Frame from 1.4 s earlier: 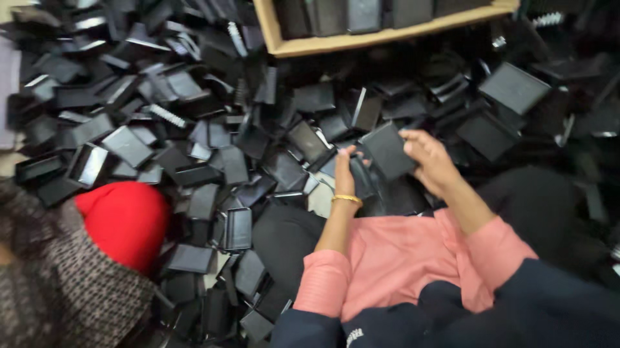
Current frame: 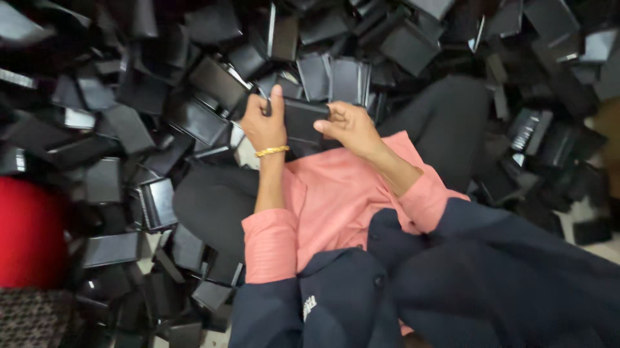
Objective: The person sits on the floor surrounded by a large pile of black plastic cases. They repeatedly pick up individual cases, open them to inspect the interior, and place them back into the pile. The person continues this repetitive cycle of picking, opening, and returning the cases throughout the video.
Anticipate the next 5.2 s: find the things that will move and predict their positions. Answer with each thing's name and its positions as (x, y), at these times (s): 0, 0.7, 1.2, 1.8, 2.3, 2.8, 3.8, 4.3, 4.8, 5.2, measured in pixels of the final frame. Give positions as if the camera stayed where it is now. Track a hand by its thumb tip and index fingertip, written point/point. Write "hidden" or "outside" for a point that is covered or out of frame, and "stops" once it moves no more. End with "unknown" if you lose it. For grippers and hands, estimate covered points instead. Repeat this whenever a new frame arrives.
black plastic case: hidden hidden hidden hidden hidden hidden (299, 121) (305, 134) hidden hidden
left hand: (277, 89)/(267, 115) (263, 96)/(265, 96) (284, 109)/(275, 94) (224, 54)/outside (250, 77)/(233, 23) (295, 97)/(255, 50) (262, 104)/(287, 84) (273, 101)/(268, 123) (308, 94)/(289, 75) (299, 108)/(283, 94)
right hand: (319, 128)/(319, 118) (305, 77)/(309, 71) (299, 107)/(293, 71) outside (325, 71)/(304, 30) (340, 111)/(328, 63) (308, 146)/(304, 108) (315, 140)/(322, 121) (265, 48)/(282, 11) (326, 77)/(335, 47)

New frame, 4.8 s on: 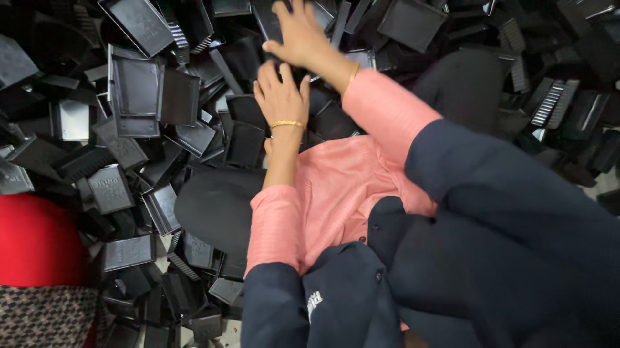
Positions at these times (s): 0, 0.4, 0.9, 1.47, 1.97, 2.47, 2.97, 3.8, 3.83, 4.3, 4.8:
black plastic case: hidden (321, 37) (306, 82) (301, 121) (298, 140) hidden hidden hidden hidden hidden hidden
black plastic case: hidden hidden hidden hidden hidden hidden (304, 112) (307, 112) (305, 113) (289, 131) hidden
left hand: (305, 80)/(282, 61) (295, 97)/(278, 83) (293, 105)/(296, 80) (271, 105)/(280, 80) (241, 110)/(267, 124) (305, 126)/(293, 118) (258, 99)/(255, 74) (273, 98)/(291, 78) (272, 98)/(291, 80) (239, 108)/(255, 112) (222, 58)/(207, 48)
right hand: (253, 37)/outside (321, 63)/(329, 26) (319, 112)/(327, 77) (321, 136)/(314, 107) (317, 158)/(322, 139) unknown

